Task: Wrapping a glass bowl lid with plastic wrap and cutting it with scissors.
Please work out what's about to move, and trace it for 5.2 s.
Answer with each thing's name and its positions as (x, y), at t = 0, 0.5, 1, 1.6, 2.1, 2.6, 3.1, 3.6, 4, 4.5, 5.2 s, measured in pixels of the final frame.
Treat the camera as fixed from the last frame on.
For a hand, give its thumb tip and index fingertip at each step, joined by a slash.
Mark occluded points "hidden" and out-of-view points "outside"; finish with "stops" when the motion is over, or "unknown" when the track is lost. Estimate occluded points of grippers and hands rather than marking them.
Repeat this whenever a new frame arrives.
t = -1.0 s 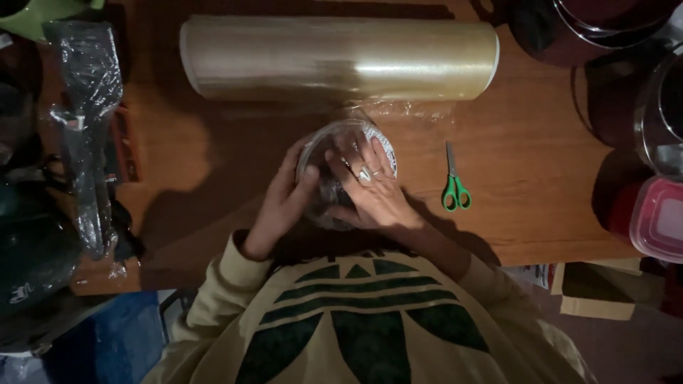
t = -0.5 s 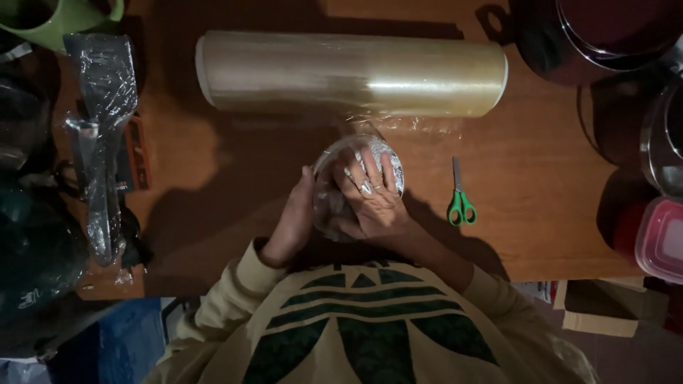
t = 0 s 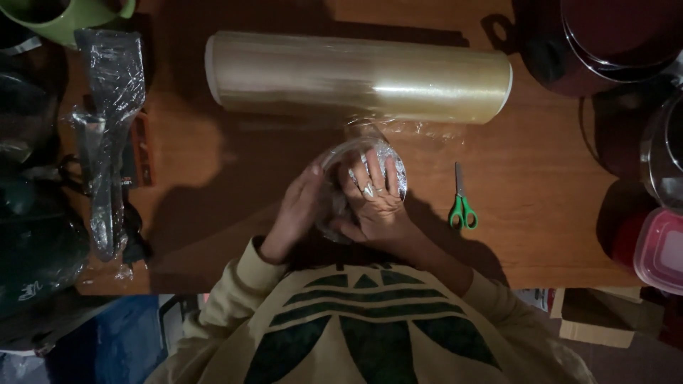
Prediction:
glass bowl with lid covered in plastic wrap: (361, 189) (359, 187) (356, 188) (356, 186) (359, 187) (363, 184) (358, 179) (347, 172) (347, 160) (367, 148) (372, 146)
left hand: (318, 169)/(337, 154) (342, 178)/(343, 139) (347, 176)/(354, 138) (388, 172)/(388, 150) (418, 200)/(392, 190) (406, 209)/(398, 183) (332, 221)/(313, 130) (318, 254)/(287, 178) (328, 264)/(301, 191) (357, 269)/(336, 196) (347, 165)/(331, 126)
right hand: (334, 225)/(343, 171) (333, 219)/(341, 177) (334, 225)/(345, 179) (331, 224)/(342, 187) (322, 225)/(329, 186) (270, 215)/(284, 164) (327, 214)/(335, 167) (323, 203)/(334, 151) (321, 185)/(345, 133) (337, 157)/(375, 119) (354, 151)/(387, 122)

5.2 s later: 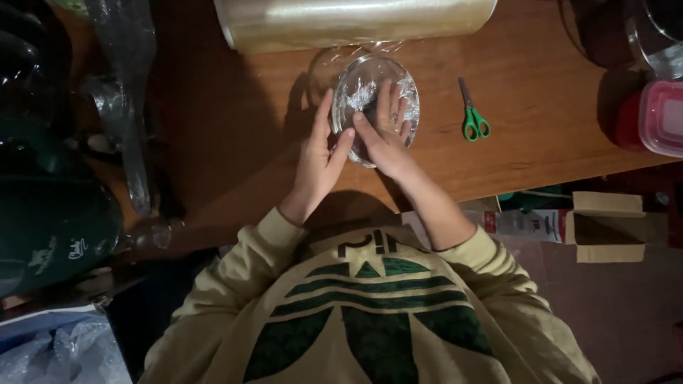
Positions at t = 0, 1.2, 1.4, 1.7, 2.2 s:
glass bowl with lid covered in plastic wrap: (376, 110) (365, 130) (362, 126) (362, 118) (357, 118)
left hand: (350, 132)/(329, 92) (374, 197)/(317, 128) (375, 202)/(328, 132) (361, 180)/(315, 122) (375, 192)/(309, 122)
right hand: (356, 117)/(390, 82) (337, 140)/(366, 84) (339, 129)/(373, 77) (336, 137)/(357, 77) (329, 145)/(337, 83)

